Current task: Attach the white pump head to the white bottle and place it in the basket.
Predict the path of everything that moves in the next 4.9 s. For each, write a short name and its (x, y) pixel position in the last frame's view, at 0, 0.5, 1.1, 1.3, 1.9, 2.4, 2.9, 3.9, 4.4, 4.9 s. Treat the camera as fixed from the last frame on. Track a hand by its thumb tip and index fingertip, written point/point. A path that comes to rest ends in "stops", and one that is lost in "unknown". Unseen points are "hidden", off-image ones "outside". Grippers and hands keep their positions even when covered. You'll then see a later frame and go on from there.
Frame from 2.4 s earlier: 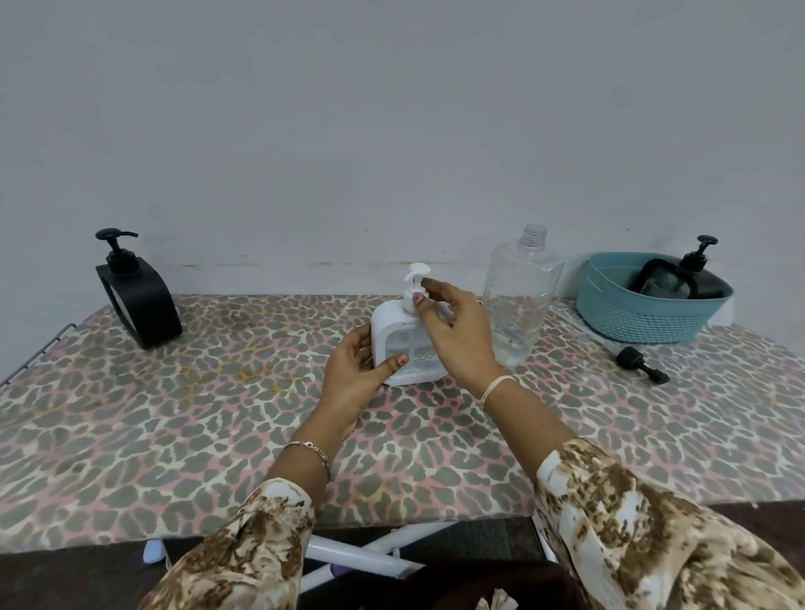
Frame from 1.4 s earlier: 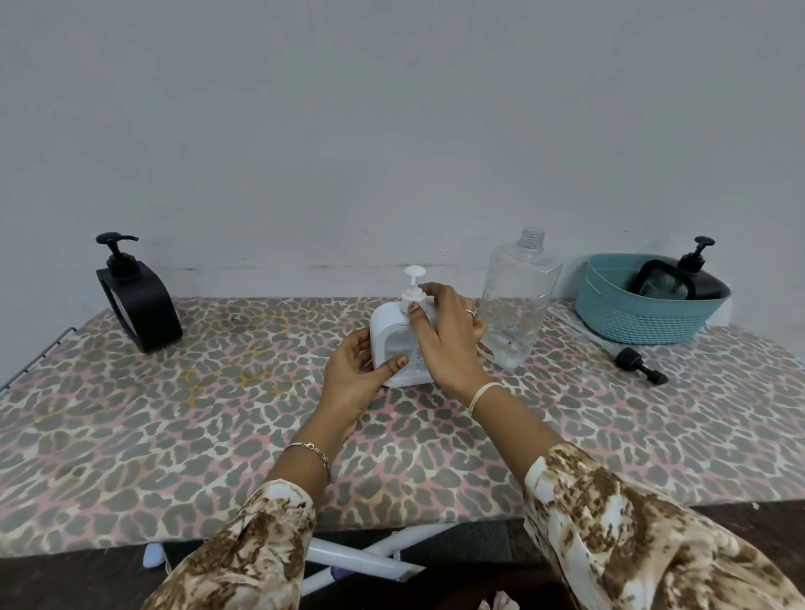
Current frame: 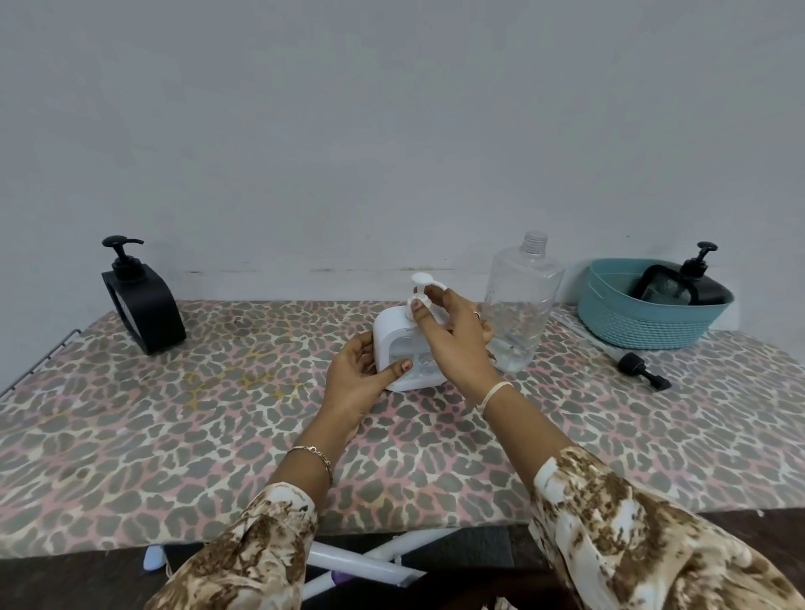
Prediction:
white square bottle: (410, 350) (412, 349) (411, 349) (413, 350) (518, 365) (646, 282) (659, 263) (647, 294) stops
white pump head: (421, 291) (420, 291) (421, 291) (422, 295) (528, 298) (678, 215) (700, 208) (676, 262) stops
left hand: (411, 365)/(384, 335) (410, 364)/(382, 335) (411, 363)/(381, 336) (412, 365)/(382, 336) (503, 380)/(487, 348) (623, 351)/(586, 309) (628, 317)/(607, 286) (629, 323)/(614, 278) (634, 346)/(615, 297) (484, 371)/(476, 333)
right hand: (412, 297)/(416, 284) (409, 299)/(417, 291) (411, 300)/(421, 288) (410, 323)/(421, 292) (530, 341)/(518, 312) (658, 249)/(672, 231) (673, 224)/(699, 223) (658, 275)/(681, 284) (667, 290)/(675, 289) (511, 359)/(515, 362)

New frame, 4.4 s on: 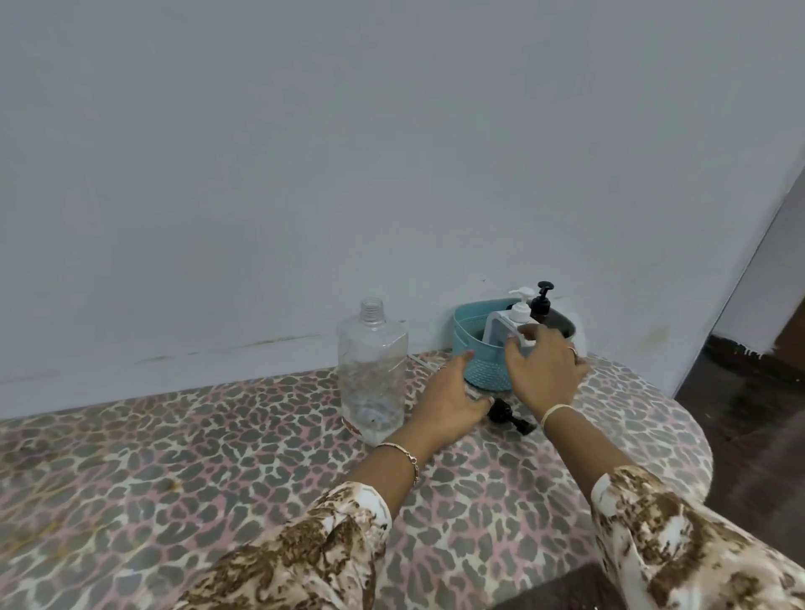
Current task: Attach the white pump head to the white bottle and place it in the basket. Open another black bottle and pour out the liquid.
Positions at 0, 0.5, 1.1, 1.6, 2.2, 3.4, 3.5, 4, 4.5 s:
black square bottle: outside outside outside outside (77, 434) (241, 443) stops
black pump head: outside outside outside outside (41, 373) (247, 383) (244, 382) (240, 387) (237, 386)
left hand: (491, 398)/(470, 348) (333, 465)/(322, 419) outside outside (99, 454)/(75, 432) (264, 474)/(257, 448) (258, 479)/(251, 446) (267, 469)/(252, 437) (262, 472)/(244, 431)
right hand: (513, 336)/(522, 332) (360, 444)/(364, 448) (213, 459)/(229, 433) (209, 457)/(219, 429) (212, 439)/(219, 407) (225, 398)/(242, 393) (224, 401)/(238, 392) (221, 402)/(255, 403) (232, 410)/(250, 361)

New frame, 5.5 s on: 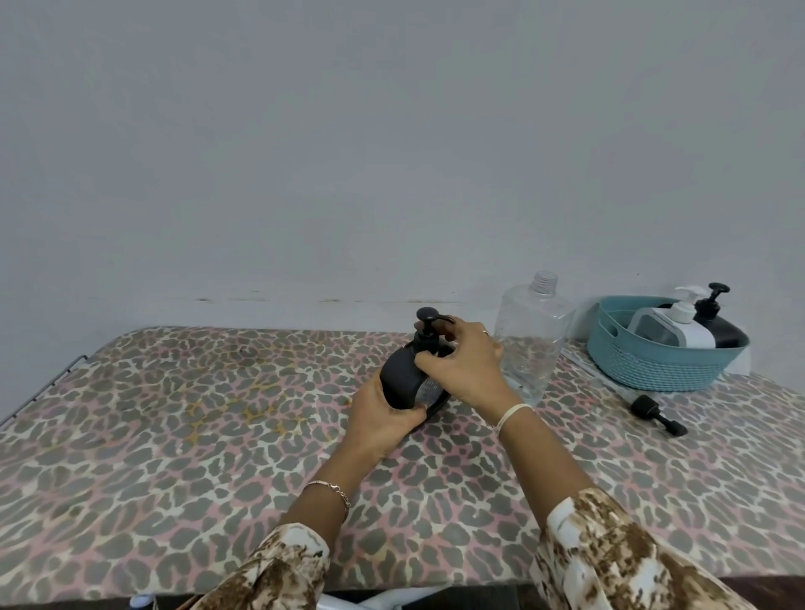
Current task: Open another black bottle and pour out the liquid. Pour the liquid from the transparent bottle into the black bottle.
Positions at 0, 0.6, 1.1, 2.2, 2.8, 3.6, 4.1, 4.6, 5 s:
black pump head: (426, 331) (437, 323) (539, 318) (524, 426) stops
large transparent bottle: (532, 337) (532, 337) (532, 337) (528, 340) (502, 326) (507, 350) (512, 345) (516, 338) (517, 336)
left hand: (424, 406)/(416, 370) (426, 406)/(410, 370) (425, 408)/(404, 374) (430, 406)/(407, 376) (428, 404)/(408, 380) (429, 405)/(410, 389) (430, 407)/(412, 390) (428, 405)/(408, 382) (427, 404)/(405, 380)
right hand: (416, 353)/(417, 331) (414, 340)/(431, 331) (522, 329)/(540, 311) (499, 349)/(555, 322) (499, 352)/(513, 305) (531, 383)/(507, 327) (536, 364)/(504, 316) (540, 352)/(502, 302) (537, 345)/(501, 302)

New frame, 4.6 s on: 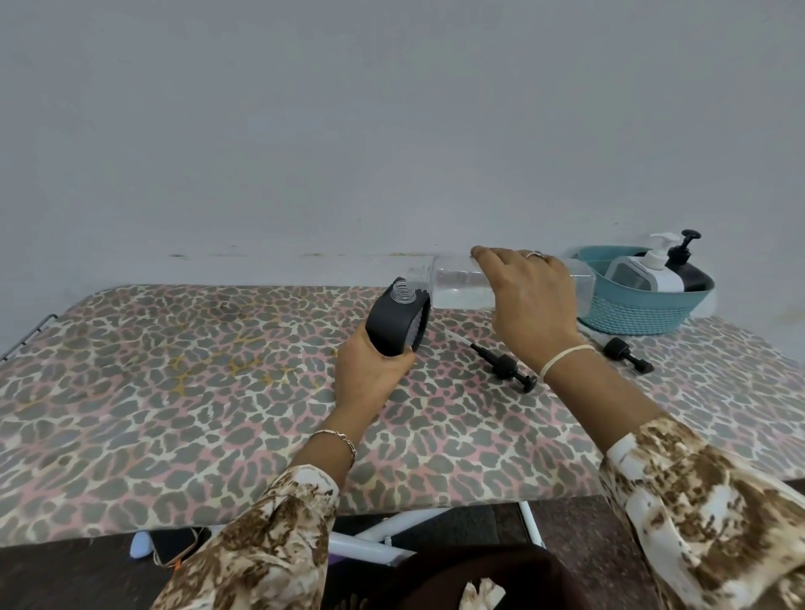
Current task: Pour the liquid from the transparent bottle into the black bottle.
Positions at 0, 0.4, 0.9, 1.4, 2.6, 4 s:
right hand: (521, 295)/(485, 247) (518, 288)/(484, 247) (518, 284)/(484, 243) (518, 281)/(483, 243) (518, 281)/(485, 244) (514, 275)/(484, 239)

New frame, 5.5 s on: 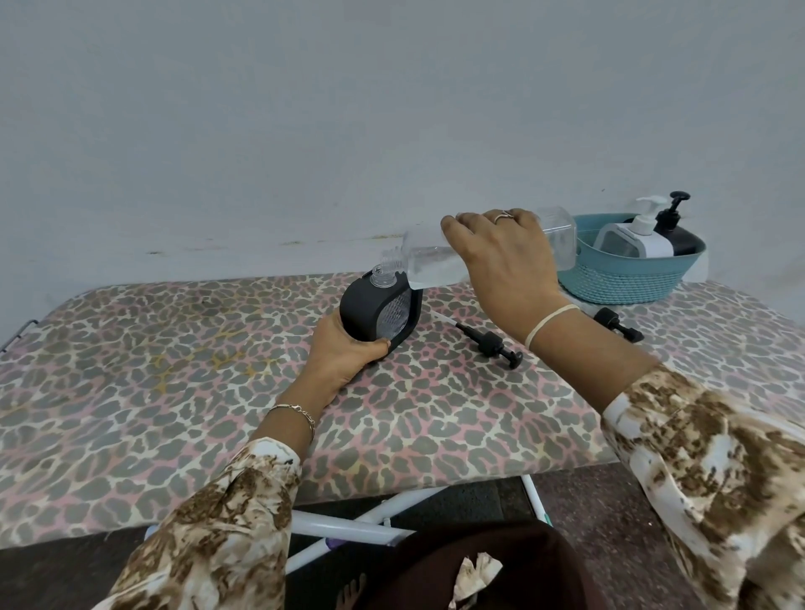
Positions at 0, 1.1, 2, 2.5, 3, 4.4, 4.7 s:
large transparent bottle: (479, 249) (480, 245) (479, 240) (478, 238) (477, 233) (473, 223) (471, 220)
right hand: (494, 250)/(458, 216) (492, 245)/(456, 212) (491, 242)/(456, 210) (487, 239)/(453, 208) (482, 232)/(449, 203) (474, 224)/(440, 198) (469, 220)/(438, 197)

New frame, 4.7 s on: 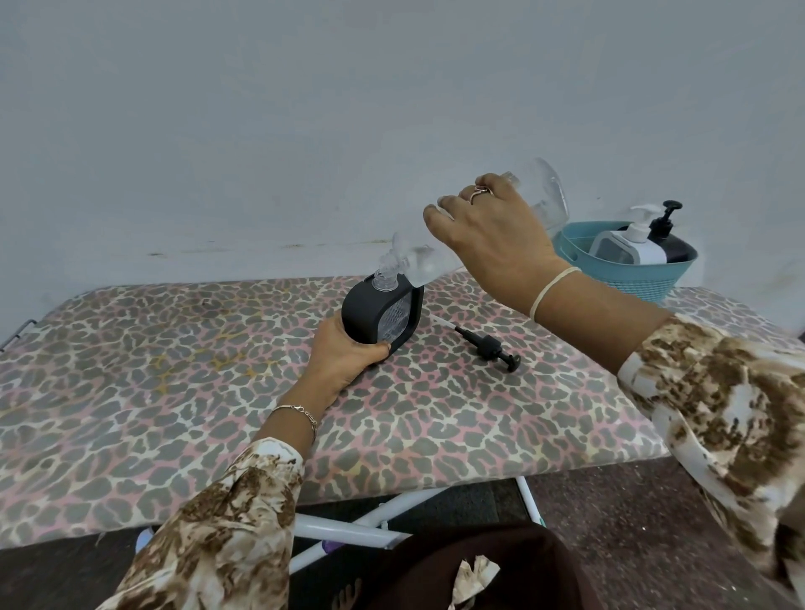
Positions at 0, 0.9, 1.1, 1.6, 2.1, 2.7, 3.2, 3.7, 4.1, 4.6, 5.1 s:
large transparent bottle: (472, 225) (466, 213) (464, 211) (460, 207) (456, 200) (453, 195) (449, 192) (447, 190) (453, 200) (486, 247) (512, 260)
right hand: (470, 225)/(440, 203) (459, 213)/(428, 197) (457, 210)/(429, 197) (451, 198)/(423, 196) (448, 193)/(424, 199) (445, 185)/(427, 200) (437, 183)/(424, 197) (435, 181)/(420, 195) (456, 190)/(429, 200) (477, 278)/(506, 245) (486, 274)/(521, 265)

